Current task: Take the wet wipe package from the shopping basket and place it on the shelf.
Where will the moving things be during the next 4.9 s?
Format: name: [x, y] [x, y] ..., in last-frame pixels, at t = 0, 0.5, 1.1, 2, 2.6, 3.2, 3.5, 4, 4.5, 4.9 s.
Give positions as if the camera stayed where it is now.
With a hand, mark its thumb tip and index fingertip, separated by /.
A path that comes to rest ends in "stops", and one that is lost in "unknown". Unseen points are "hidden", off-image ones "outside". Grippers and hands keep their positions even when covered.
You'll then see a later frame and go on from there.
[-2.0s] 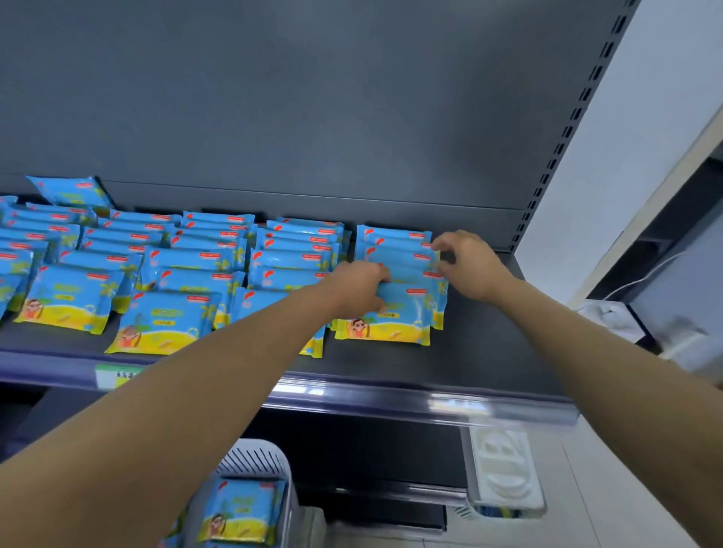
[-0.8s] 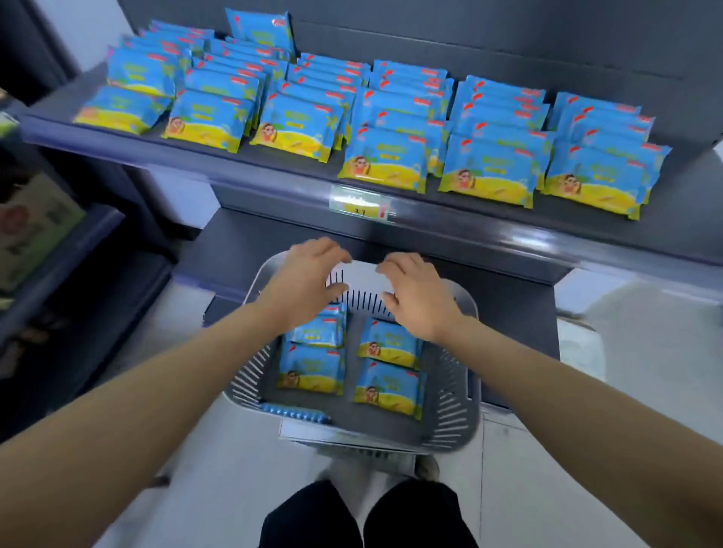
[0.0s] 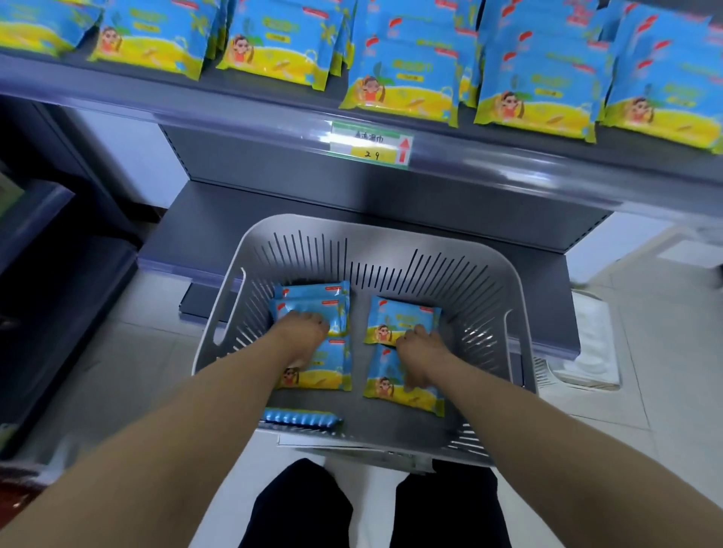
blue and yellow wet wipe pack: [313, 318] [326, 328] [652, 52] [668, 120] [673, 125] stops
blue and yellow wet wipe pack: [402, 379] [416, 316] outside [715, 66] [703, 70] stops
blue and yellow wet wipe pack: [314, 294] [314, 294] [314, 294] [314, 294] [314, 294] [314, 294] [319, 319] [323, 328] [334, 296] [267, 109]
blue and yellow wet wipe pack: [401, 320] [401, 320] [401, 320] [401, 320] [401, 320] [401, 320] [392, 324] [394, 326] [400, 305] [370, 68]
left hand: [300, 354]/[318, 327] [311, 310]/[329, 300] [621, 43]/[636, 8] [703, 84]/[701, 61] [594, 74]/[600, 41] [307, 310]/[311, 282] [297, 323]/[306, 291] [302, 314]/[309, 301] [312, 280]/[325, 266] [228, 92]/[240, 65]
right hand: [406, 381]/[403, 344] [428, 302]/[415, 288] outside outside [652, 93]/[655, 56] [402, 312]/[399, 283] [400, 335]/[406, 299] [398, 345]/[415, 304] [429, 303]/[420, 285] [397, 58]/[400, 8]

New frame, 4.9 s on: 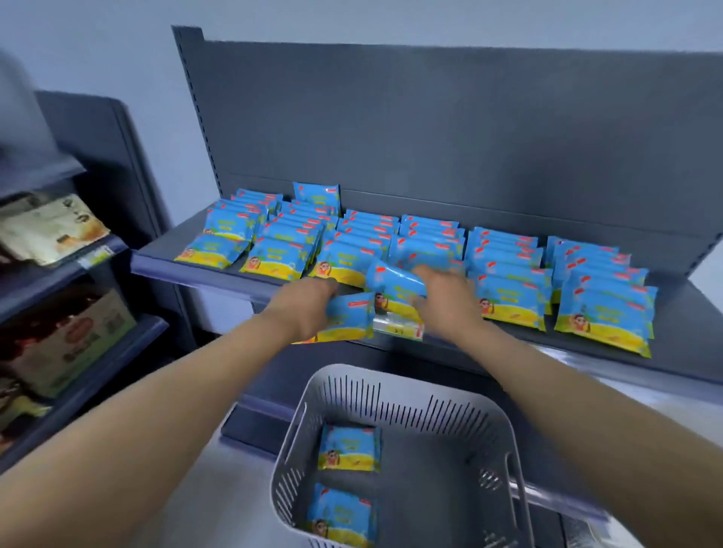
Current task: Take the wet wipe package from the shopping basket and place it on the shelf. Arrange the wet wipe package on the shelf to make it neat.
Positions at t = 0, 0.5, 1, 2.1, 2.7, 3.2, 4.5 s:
blue and yellow wet wipe pack: [342, 318] [255, 252] [260, 245] [270, 262] stops
blue and yellow wet wipe pack: [398, 290] [341, 269] [345, 252] [344, 260] stops
blue and yellow wet wipe pack: [349, 449] [349, 449] [349, 449] [349, 449] [349, 449] [346, 458] [409, 365]
blue and yellow wet wipe pack: [341, 515] [341, 515] [341, 515] [341, 515] [341, 515] [341, 515] [374, 440]
left hand: [325, 311]/[332, 297] [235, 248]/[240, 236] [246, 244]/[246, 232] [302, 271]/[306, 248] [329, 403]/[334, 382] [335, 417]/[341, 395] [355, 433]/[361, 415]
right hand: [412, 294]/[413, 270] [343, 269]/[349, 248] [352, 255]/[357, 229] [353, 314]/[352, 305] [358, 449]/[359, 419] [358, 484]/[367, 435] [427, 373]/[428, 350]

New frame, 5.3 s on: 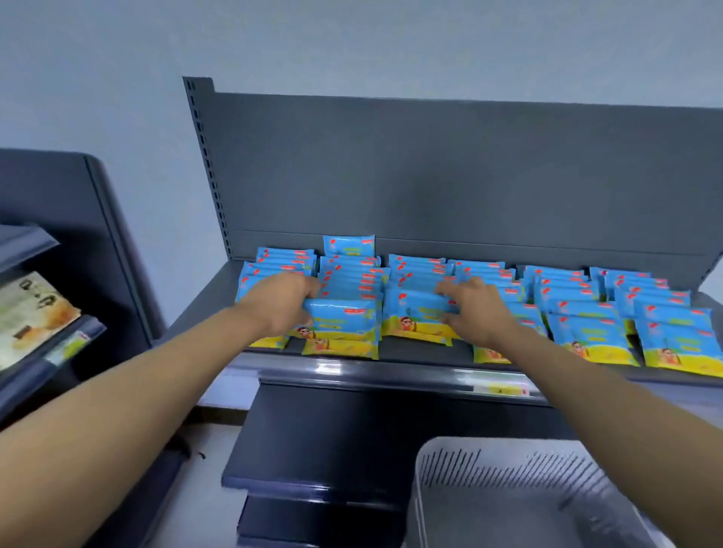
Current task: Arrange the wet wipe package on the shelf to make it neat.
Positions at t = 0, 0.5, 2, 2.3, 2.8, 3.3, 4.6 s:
blue and yellow wet wipe pack: [420, 315] [355, 284] [359, 303] [410, 322] [403, 340] stops
blue and yellow wet wipe pack: [337, 319] [249, 297] [268, 299] [275, 299] [275, 303] [267, 298] [257, 296]
left hand: [307, 321]/[303, 306] [228, 302]/[229, 289] [258, 306]/[255, 272] [264, 304]/[261, 272] [264, 310]/[259, 268] [259, 303]/[258, 262] [254, 303]/[260, 263]
right hand: [441, 312]/[435, 287] [372, 284]/[371, 261] [372, 304]/[367, 281] [426, 321]/[419, 298] [406, 299]/[413, 271] [303, 263]/[305, 241] [268, 255]/[296, 267]

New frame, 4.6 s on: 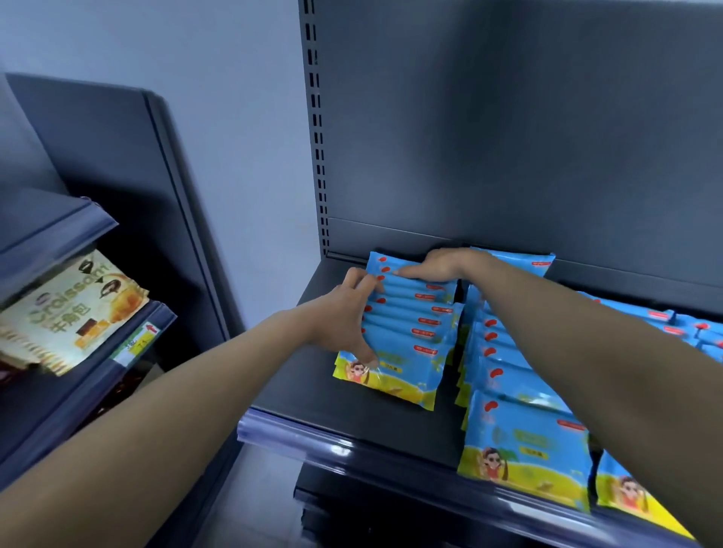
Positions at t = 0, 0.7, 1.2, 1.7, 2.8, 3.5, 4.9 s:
blue and yellow wet wipe pack: [526, 450] [526, 450] [526, 450] [526, 450] [526, 450] [526, 450] [523, 422]
blue and yellow wet wipe pack: [391, 364] [404, 312] [400, 315] [407, 312] [395, 307] [379, 302] [379, 302]
row of blue wet wipe packs: [409, 301] [405, 262] [403, 262] [404, 258] [399, 257] [392, 256] [392, 256]
row of blue wet wipe packs: [499, 345] [499, 345] [499, 345] [499, 345] [499, 345] [499, 345] [524, 333]
left hand: [378, 362]/[384, 293] [393, 318]/[379, 237] [391, 314]/[369, 233] [398, 311]/[367, 233] [379, 315]/[361, 237] [467, 317]/[472, 271] [509, 402]/[506, 319]
right hand: [389, 273]/[420, 284] [436, 238]/[443, 229] [431, 238]/[441, 240] [435, 237]/[426, 250] [420, 318]/[444, 248] [517, 298]/[514, 267] [485, 294]/[513, 305]

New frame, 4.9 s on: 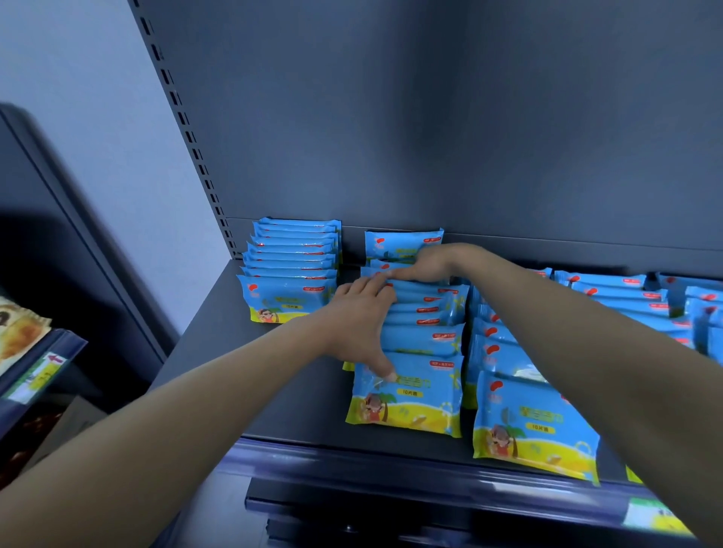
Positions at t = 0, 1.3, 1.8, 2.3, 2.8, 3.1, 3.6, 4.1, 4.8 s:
blue and yellow wet wipe pack: [407, 392] [401, 392] [393, 352] [394, 340] [392, 372] stops
row of blue wet wipe packs: [416, 307] [416, 305] [401, 276] [398, 268] [399, 272] [401, 273] [394, 267] [389, 267] [395, 269]
left hand: [395, 375]/[396, 295] [393, 375]/[396, 295] [388, 340]/[385, 271] [388, 328]/[383, 259] [382, 319]/[386, 250] [389, 306]/[381, 245] [360, 298]/[355, 235] [348, 278]/[342, 257] [377, 316]/[361, 246]
right hand: [377, 275]/[415, 282] [383, 277]/[412, 261] [405, 266]/[414, 237] [407, 285]/[424, 231] [412, 290]/[422, 236] [420, 315]/[424, 238] [425, 310]/[432, 237] [419, 310]/[430, 240] [413, 309]/[439, 235]

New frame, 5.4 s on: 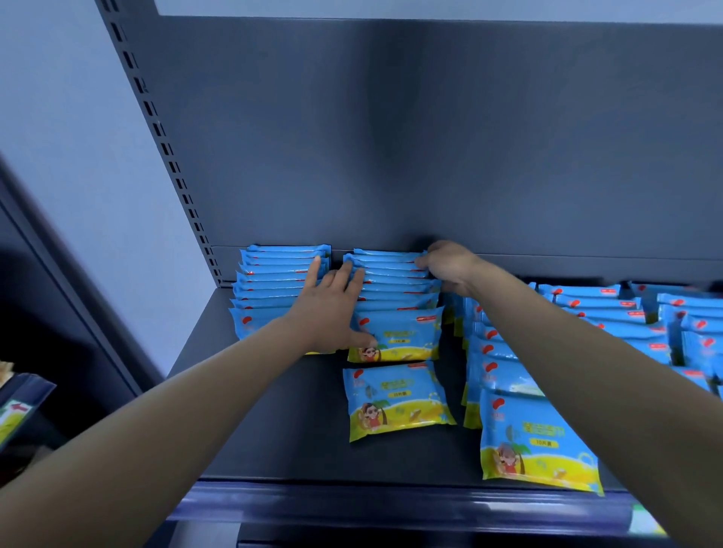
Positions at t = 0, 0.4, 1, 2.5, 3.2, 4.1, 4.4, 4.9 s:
blue and yellow wet wipe pack: [539, 441] [539, 441] [539, 441] [539, 441] [539, 441] [539, 441] [537, 441] [521, 402]
row of blue wet wipe packs: [499, 353] [499, 353] [499, 353] [499, 353] [499, 353] [499, 353] [531, 345] [525, 329]
left hand: [379, 335]/[365, 261] [383, 334]/[360, 261] [380, 341]/[363, 262] [358, 327]/[339, 284] [380, 330]/[366, 298] [446, 334]/[446, 301] [515, 430]/[507, 331] [506, 389]/[497, 324]
right hand: [414, 266]/[413, 263] [431, 259]/[422, 259] [411, 285]/[422, 282] [414, 336]/[422, 281] [416, 342]/[433, 296] [495, 314]/[491, 282] [495, 320]/[498, 278] [467, 296]/[503, 313]

